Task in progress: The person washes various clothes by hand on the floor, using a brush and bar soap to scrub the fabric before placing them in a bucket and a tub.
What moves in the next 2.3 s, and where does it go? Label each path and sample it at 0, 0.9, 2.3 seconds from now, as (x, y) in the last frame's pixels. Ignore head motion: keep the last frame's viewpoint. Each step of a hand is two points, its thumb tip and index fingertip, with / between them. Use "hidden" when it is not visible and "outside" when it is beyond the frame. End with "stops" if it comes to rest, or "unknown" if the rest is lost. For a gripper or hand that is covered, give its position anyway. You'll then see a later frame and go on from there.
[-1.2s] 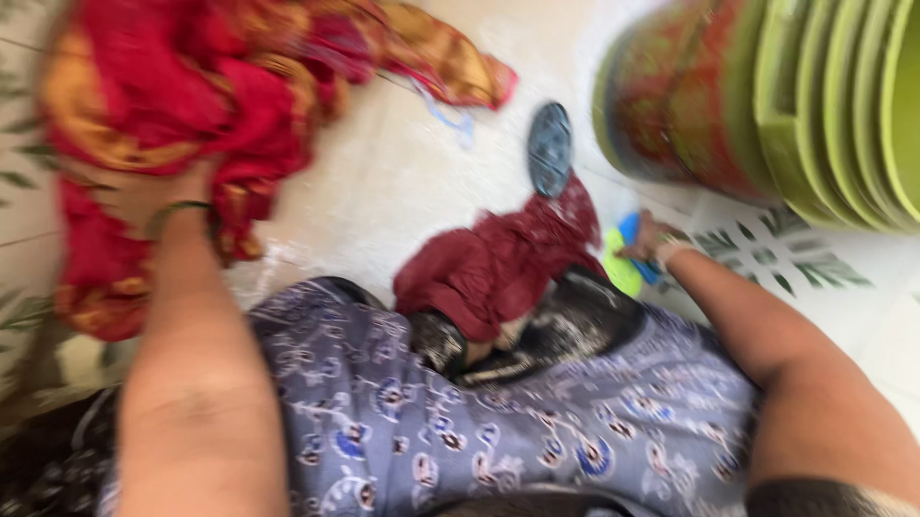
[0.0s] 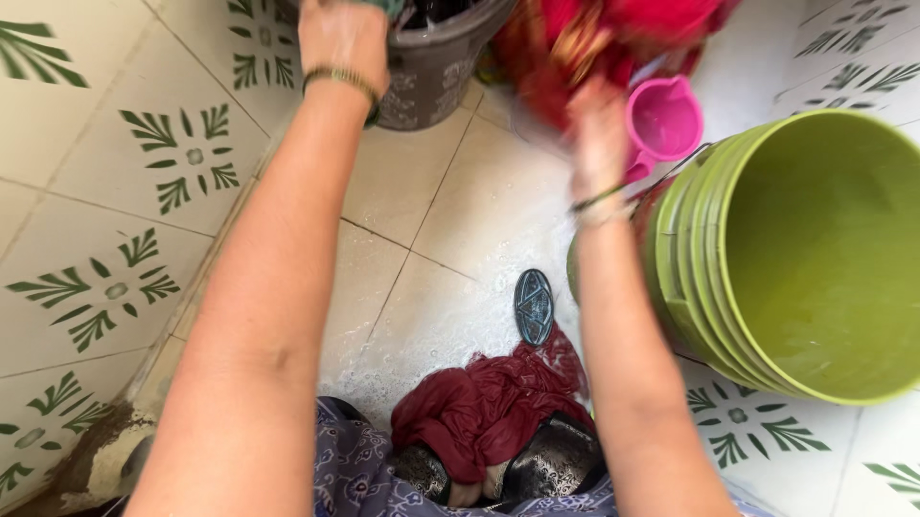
red and gold cloth: (597, 50) (484, 129) (484, 129)
dark grey bucket: (428, 60) (323, 348) (303, 406)
bundle of black patterned and turquoise clothes: hidden (356, 348) (318, 379)
left hand: (362, 51)/(364, 41) (277, 377)/(231, 315) (318, 442)/(138, 309)
right hand: (590, 87)/(587, 93) (336, 315)/(299, 242) (323, 355)/(328, 277)

